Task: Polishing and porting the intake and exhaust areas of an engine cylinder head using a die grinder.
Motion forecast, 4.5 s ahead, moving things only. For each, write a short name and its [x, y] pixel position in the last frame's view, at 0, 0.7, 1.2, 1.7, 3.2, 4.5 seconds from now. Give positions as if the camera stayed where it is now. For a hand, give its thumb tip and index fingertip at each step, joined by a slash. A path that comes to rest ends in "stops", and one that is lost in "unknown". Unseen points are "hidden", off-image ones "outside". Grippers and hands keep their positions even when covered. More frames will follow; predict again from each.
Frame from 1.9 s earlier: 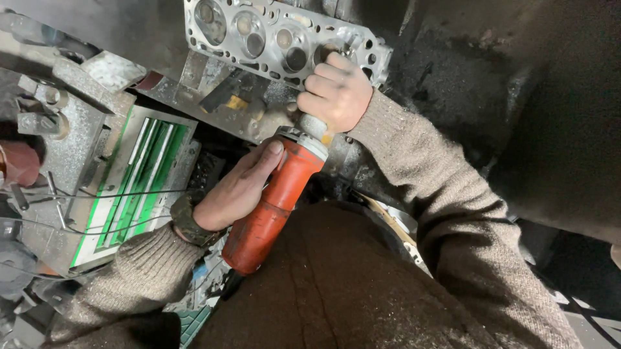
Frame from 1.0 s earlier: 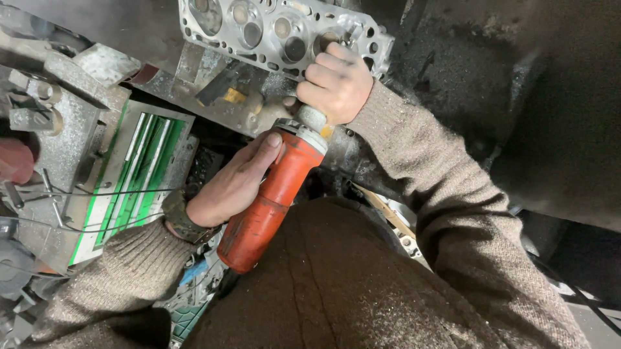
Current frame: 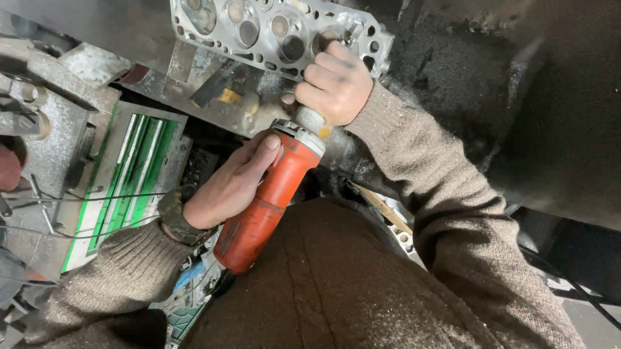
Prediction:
orange die grinder: [278, 181] [277, 180] [277, 178] [281, 176] [191, 187] [120, 155]
left hand: [272, 141]/[288, 155] [273, 140]/[289, 155] [274, 140]/[289, 151] [271, 142]/[282, 150] [211, 184]/[232, 184] [176, 199]/[189, 177]
right hand: [282, 89]/[309, 92] [283, 89]/[309, 90] [282, 92]/[310, 91] [292, 84]/[304, 92] [232, 154]/[242, 138] [174, 128]/[196, 130]

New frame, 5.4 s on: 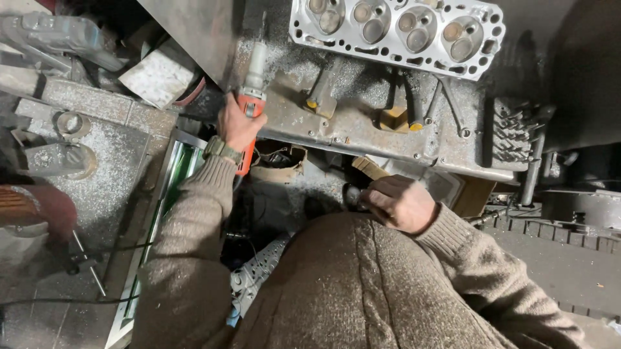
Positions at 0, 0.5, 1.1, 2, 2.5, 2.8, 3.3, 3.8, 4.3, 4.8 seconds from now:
orange die grinder: [249, 109] [248, 84] [234, 106] stops
aluminium cylinder head: [396, 27] [396, 27] [396, 27] [396, 27] [396, 27] [396, 27] [396, 27] [385, 69] [386, 62] [386, 62]
dark rod handle with yellow end: [320, 83] [320, 83] [320, 83] [320, 83] [320, 83] [320, 83] [317, 117] [312, 118] [312, 111] [314, 111]
dark rod handle with yellow end: [413, 100] [413, 100] [413, 100] [413, 100] [413, 100] [413, 100] [405, 129] [406, 148] stops
left hand: [264, 115]/[243, 100] [262, 100]/[232, 72] [329, 153]/[375, 145] [369, 159]/[371, 103] [369, 195]/[368, 166] [329, 114]/[311, 106] [323, 128]/[301, 135] stops
right hand: [369, 203]/[366, 192] [386, 203]/[384, 197] [365, 192]/[352, 122] [416, 169]/[352, 135] [443, 142]/[438, 140] [402, 155]/[424, 138] [394, 150]/[411, 144] [402, 162]/[416, 155] [399, 160]/[412, 154] [399, 158]/[411, 152]

